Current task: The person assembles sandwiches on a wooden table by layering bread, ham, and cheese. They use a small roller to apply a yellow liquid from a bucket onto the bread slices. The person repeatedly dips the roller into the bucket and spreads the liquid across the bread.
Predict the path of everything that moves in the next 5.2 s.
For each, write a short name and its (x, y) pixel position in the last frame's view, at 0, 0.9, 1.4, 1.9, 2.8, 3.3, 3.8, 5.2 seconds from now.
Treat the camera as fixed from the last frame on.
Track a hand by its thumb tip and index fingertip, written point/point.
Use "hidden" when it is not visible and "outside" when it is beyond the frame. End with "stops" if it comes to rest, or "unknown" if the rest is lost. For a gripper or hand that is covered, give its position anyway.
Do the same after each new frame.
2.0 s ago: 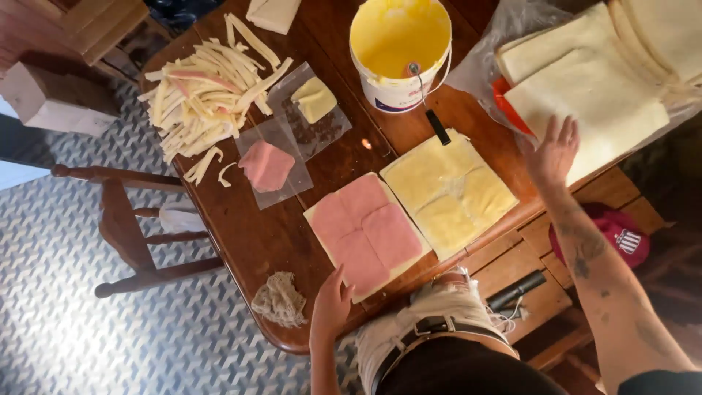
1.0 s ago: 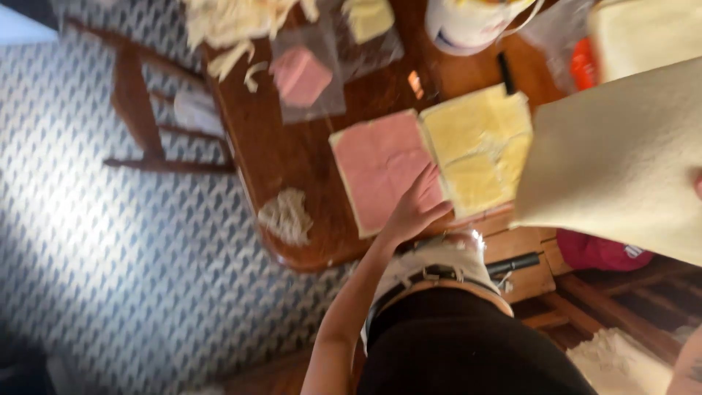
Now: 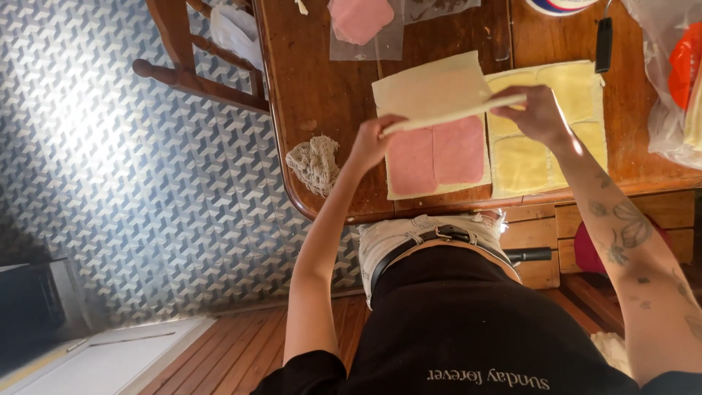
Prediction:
large square white bread slice: (437, 97) (432, 131) (438, 139) (429, 133) stops
small orange roller with black handle: (605, 22) (605, 22) (605, 22) (605, 22) outside outside outside (463, 135)
left hand: (400, 131)/(408, 120) (419, 194)/(413, 163) (386, 119)/(372, 104) (413, 125)/(404, 100) (423, 125)/(410, 99) (422, 126)/(409, 100) (415, 124)/(405, 100) (414, 172)/(399, 146)
right hand: (488, 111)/(486, 101) (459, 173)/(464, 151) (474, 82)/(471, 67) (451, 100)/(461, 70) outside/(612, 27) outside outside (468, 154)/(472, 139)

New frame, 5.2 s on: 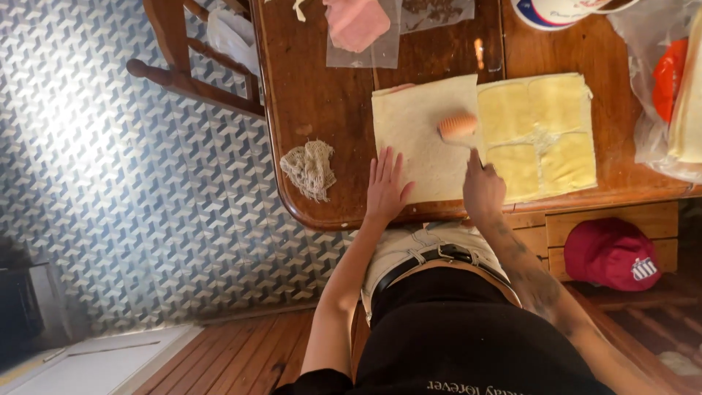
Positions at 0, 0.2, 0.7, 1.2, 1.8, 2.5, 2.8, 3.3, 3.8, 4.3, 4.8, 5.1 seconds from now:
small orange roller with black handle: (465, 144) (457, 116) (461, 138) (464, 116) (467, 134) outside outside outside outside (469, 208) (469, 207) (479, 184)
left hand: (414, 180)/(400, 154) (416, 181)/(400, 151) (416, 183)/(401, 153) (415, 184)/(401, 155) (432, 188)/(410, 148) (425, 182)/(411, 150) (427, 178)/(413, 147) (423, 177)/(412, 148) (419, 179)/(411, 153) (404, 174)/(403, 151) (406, 175)/(404, 152) (418, 181)/(403, 152)
right hand: (468, 163)/(472, 148) (463, 148)/(466, 131) (463, 160)/(466, 142) (468, 144)/(470, 126) (472, 167)/(472, 147) outside outside outside (649, 28)/(643, 11) (476, 228)/(473, 213) (477, 230)/(476, 215) (480, 210)/(484, 192)

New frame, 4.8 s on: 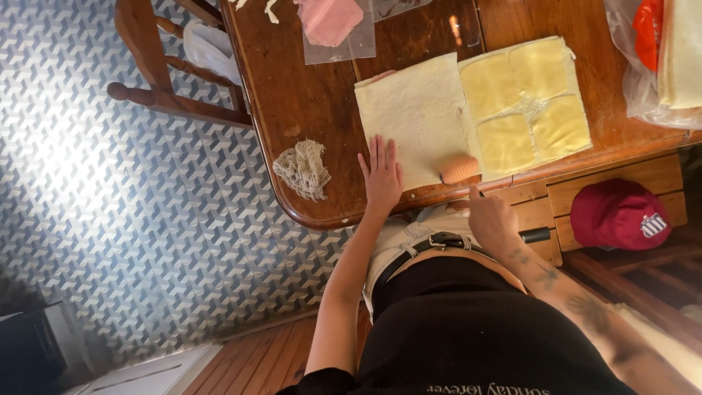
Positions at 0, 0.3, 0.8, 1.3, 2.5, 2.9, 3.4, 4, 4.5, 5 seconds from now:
small orange roller with black handle: (466, 184) (473, 161) (485, 183) (456, 106) outside outside (515, 36) (429, 146) (422, 115) (450, 166)
left hand: (399, 162)/(393, 139) (411, 167)/(393, 140) (412, 169)/(392, 141) (410, 167)/(391, 139) (401, 165)/(378, 141) (395, 172)/(371, 151) (383, 173)/(364, 152) (317, 165)/(314, 150) (374, 144)/(365, 119) (376, 141)/(368, 116)
right hand: (478, 206)/(474, 192) (478, 187)/(479, 168) (491, 205)/(492, 190) (466, 138)/(462, 118) outside outside (532, 58)/(540, 83) (435, 167)/(432, 147) (429, 148)/(428, 126) (462, 191)/(455, 172)

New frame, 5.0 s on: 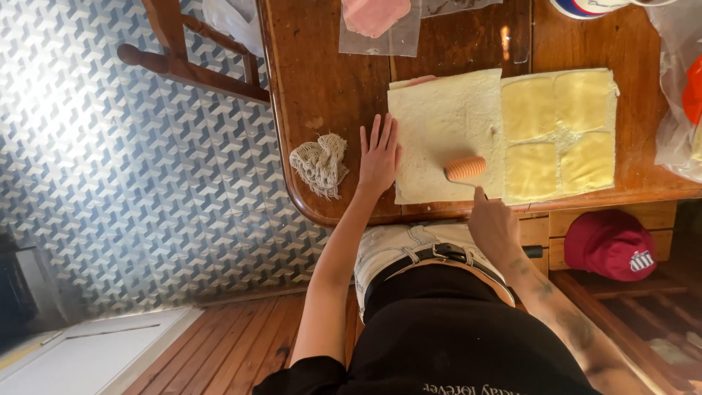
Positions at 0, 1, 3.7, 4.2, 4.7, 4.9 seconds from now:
small orange roller with black handle: (472, 184) (455, 178) outside outside (428, 127) (425, 150)
left hand: (401, 145)/(397, 119) (414, 160)/(410, 135) (405, 171)/(397, 150) (398, 176)/(389, 155) (397, 180)/(383, 159) (419, 204)/(399, 175)
right hand: (480, 212)/(476, 190) (464, 213)/(459, 190) outside outside (435, 159)/(436, 135) (429, 180)/(429, 156)

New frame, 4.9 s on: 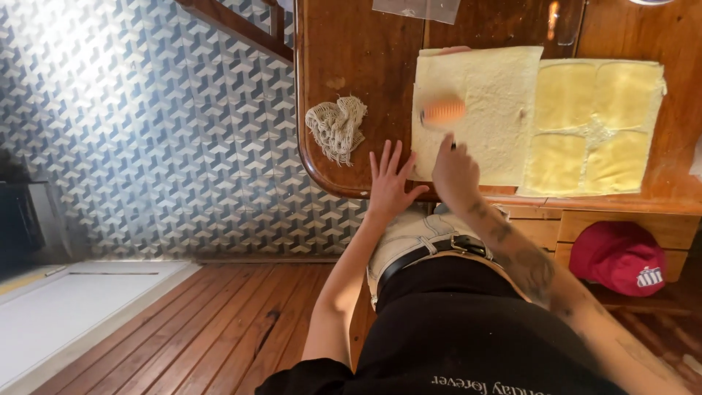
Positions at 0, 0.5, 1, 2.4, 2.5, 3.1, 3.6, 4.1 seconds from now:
small orange roller with black handle: (446, 129) (444, 99) (434, 122) (475, 173) (474, 178) (438, 182) (479, 186) (446, 170)
left hand: (431, 185)/(416, 152) (398, 117)/(400, 100) (383, 101)/(385, 70) (386, 117)/(389, 77) (387, 130)/(393, 88) (371, 197)/(367, 161) (383, 192)/(387, 167) (395, 186)/(401, 159)
right hand: (446, 161)/(450, 137) (444, 131)/(449, 108) (433, 154)/(437, 132) (487, 200)/(484, 179) (488, 202)/(480, 187) (439, 200)/(442, 195) (502, 193)/(493, 179) (466, 169)/(461, 170)

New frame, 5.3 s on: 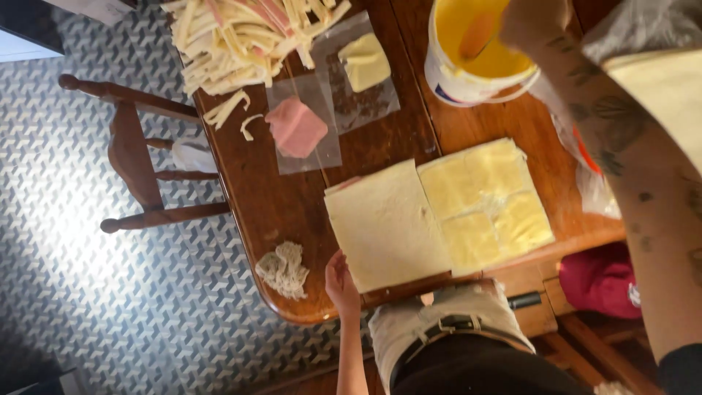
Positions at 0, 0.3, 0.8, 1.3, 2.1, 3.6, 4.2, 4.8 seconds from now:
small orange roller with black handle: (490, 33) (497, 45) (530, 49) (445, 204) (383, 265) (458, 247) (440, 221) (437, 215)
left hand: (343, 272)/(340, 253) (347, 268)/(344, 251) (336, 273)/(334, 255) (326, 293)/(325, 276) (337, 294)/(339, 278) (342, 293)/(345, 276) (341, 286)/(341, 264) (337, 283)/(332, 260)
right hand: (504, 27)/(514, 26) (510, 32)/(514, 36) (558, 52)/(547, 53) (478, 208)/(465, 199) (405, 265)/(401, 263) (487, 249)/(471, 247) (452, 216)/(449, 215) (449, 213)/(449, 212)

